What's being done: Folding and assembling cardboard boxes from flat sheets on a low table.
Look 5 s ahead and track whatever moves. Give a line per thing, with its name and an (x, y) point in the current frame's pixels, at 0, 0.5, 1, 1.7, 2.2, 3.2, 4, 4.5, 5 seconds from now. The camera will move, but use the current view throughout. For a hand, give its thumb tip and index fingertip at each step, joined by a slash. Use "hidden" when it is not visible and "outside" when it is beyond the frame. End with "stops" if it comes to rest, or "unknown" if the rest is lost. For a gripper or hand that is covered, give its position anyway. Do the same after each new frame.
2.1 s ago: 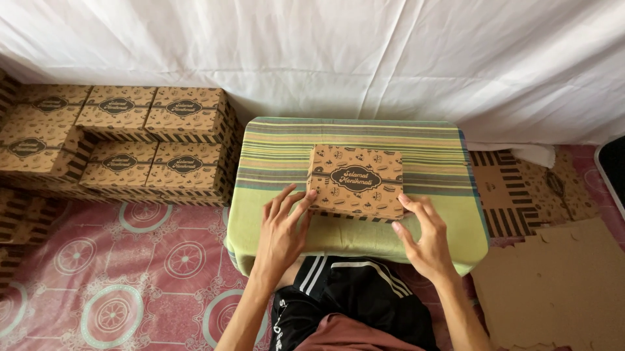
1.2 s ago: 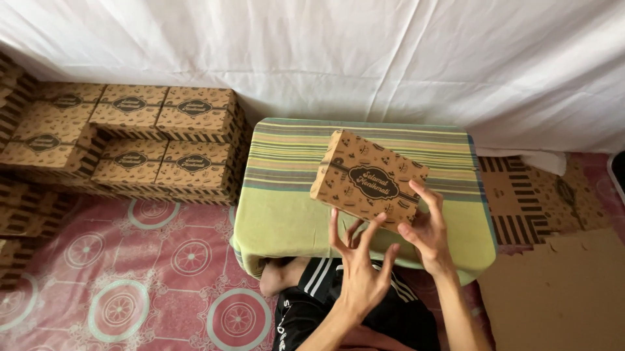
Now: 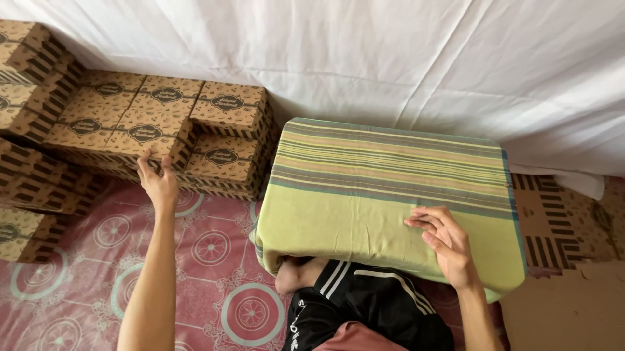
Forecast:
assembled printed cardboard box: (146, 134) (200, 141) stops
flat die-cut cardboard box sheet: (571, 312) (571, 312) (571, 312) (571, 312) (571, 312) outside outside outside outside
left hand: (167, 154)/(150, 151) (290, 187)/(273, 159) (293, 192)/(286, 165) (322, 194)/(308, 166) (321, 195)/(307, 168) (377, 144)/(375, 122) stops
right hand: (425, 238)/(416, 213) (422, 226)/(418, 210) (435, 249)/(431, 218) (513, 204)/(516, 195) (519, 211)/(530, 187) (498, 310)/(515, 291) (531, 319)/(532, 317) (519, 317)/(525, 309) (522, 329)/(530, 327)

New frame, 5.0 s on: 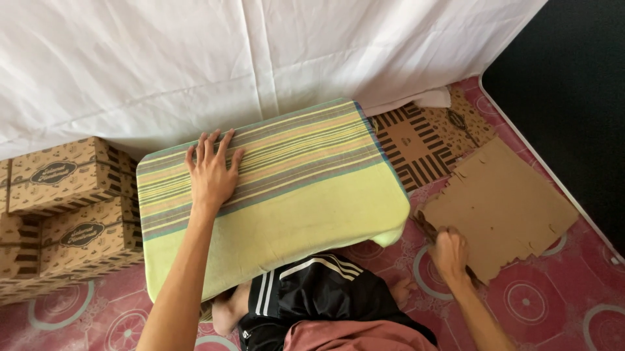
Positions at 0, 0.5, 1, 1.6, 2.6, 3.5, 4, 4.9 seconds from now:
flat die-cut cardboard box sheet: (498, 207) (497, 206) (498, 203) (483, 202) (481, 199) (419, 137) (274, 171) (245, 212)
left hand: (243, 151)/(233, 132) (243, 151)/(233, 132) (244, 152)/(233, 133) (243, 152)/(233, 134) (241, 153)/(229, 135) (321, 208)/(308, 173) (291, 217)/(261, 192) (217, 233)/(195, 207)
right hand: (437, 242)/(442, 237) (434, 246)/(439, 235) (435, 234)/(438, 219) (408, 235)/(409, 221) (477, 197)/(476, 181) (429, 71)/outside (230, 91)/(229, 87) (332, 193)/(320, 161)

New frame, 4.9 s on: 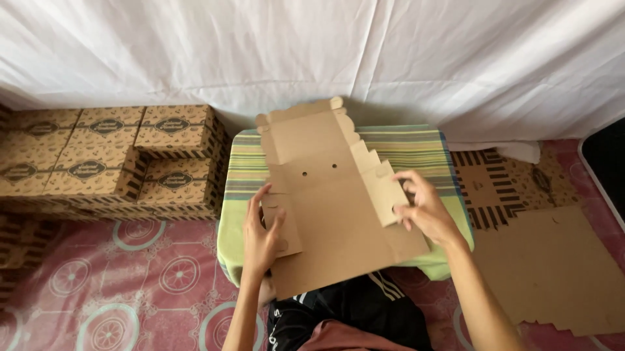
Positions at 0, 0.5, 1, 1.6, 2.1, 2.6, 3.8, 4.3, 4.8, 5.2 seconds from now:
flat die-cut cardboard box sheet: (330, 200) (336, 201) (337, 198) (341, 143) (337, 163) stops
left hand: (283, 211)/(271, 183) (298, 206)/(287, 177) (304, 206)/(290, 174) (306, 165)/(292, 127) (310, 160)/(298, 133) (287, 213)/(277, 194) (321, 193)/(319, 181) (359, 213)/(347, 185) (359, 213)/(344, 174) (358, 209)/(343, 168)
right hand: (394, 210)/(392, 177) (384, 187)/(378, 169) (382, 187)/(376, 169) (393, 153)/(393, 128) (392, 147)/(391, 129) (391, 228)/(390, 199) (369, 193)/(358, 173) (360, 206)/(369, 174) (354, 208)/(361, 159) (353, 201)/(357, 163)

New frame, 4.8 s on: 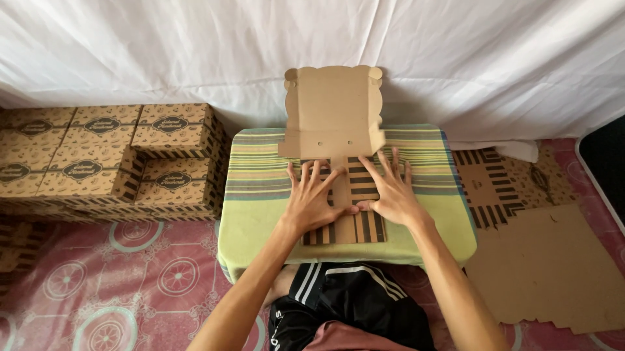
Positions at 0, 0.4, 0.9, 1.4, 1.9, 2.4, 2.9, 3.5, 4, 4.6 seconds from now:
left hand: (359, 212)/(343, 173) (357, 208)/(342, 167) (362, 204)/(359, 169) (363, 217)/(359, 172) (363, 214)/(354, 174) (362, 215)/(357, 174) (362, 214)/(355, 177) (358, 209)/(352, 175) (319, 181)/(320, 149) (315, 181)/(315, 156)
right hand: (353, 207)/(360, 158) (352, 200)/(356, 163) (360, 188)/(362, 164) (361, 173)/(361, 153) (370, 221)/(372, 189) (369, 174)/(364, 150) (379, 251)/(369, 215) (353, 155)/(357, 136) (327, 189)/(330, 157) (335, 202)/(322, 152)

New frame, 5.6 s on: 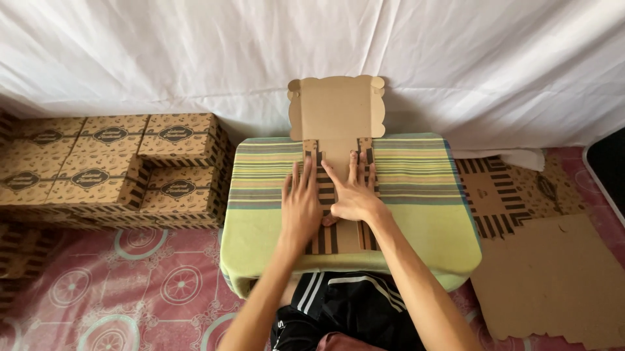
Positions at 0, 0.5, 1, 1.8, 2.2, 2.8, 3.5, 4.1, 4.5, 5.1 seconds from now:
left hand: (314, 189)/(315, 163) (314, 215)/(312, 183) (310, 216)/(311, 184) (341, 213)/(341, 192) (291, 205)/(290, 186) (340, 218)/(339, 191) (307, 253)/(290, 211) (294, 243)/(289, 220) (297, 197)/(297, 175) (313, 218)/(315, 199)
right hand: (338, 211)/(325, 160) (324, 222)/(327, 160) (323, 221)/(327, 160) (345, 189)/(344, 165) (359, 184)/(358, 148) (369, 216)/(365, 189) (399, 257)/(398, 224) (414, 244)/(396, 214) (408, 194)/(407, 165) (315, 239)/(323, 209)

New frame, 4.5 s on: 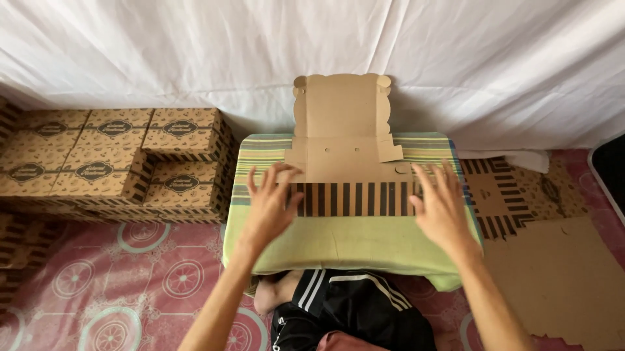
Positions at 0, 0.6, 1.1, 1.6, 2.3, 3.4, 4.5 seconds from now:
left hand: (302, 194)/(302, 172) (317, 215)/(320, 196) (357, 232)/(363, 208) (292, 207)/(280, 180) (294, 221)/(270, 178) (293, 197)/(299, 182) (314, 193)/(313, 189)
right hand: (413, 194)/(413, 164) (319, 236)/(326, 207) (383, 231)/(389, 200) (360, 220)/(368, 195) (402, 208)/(422, 179) (419, 201)/(408, 199) (408, 192)/(396, 186)

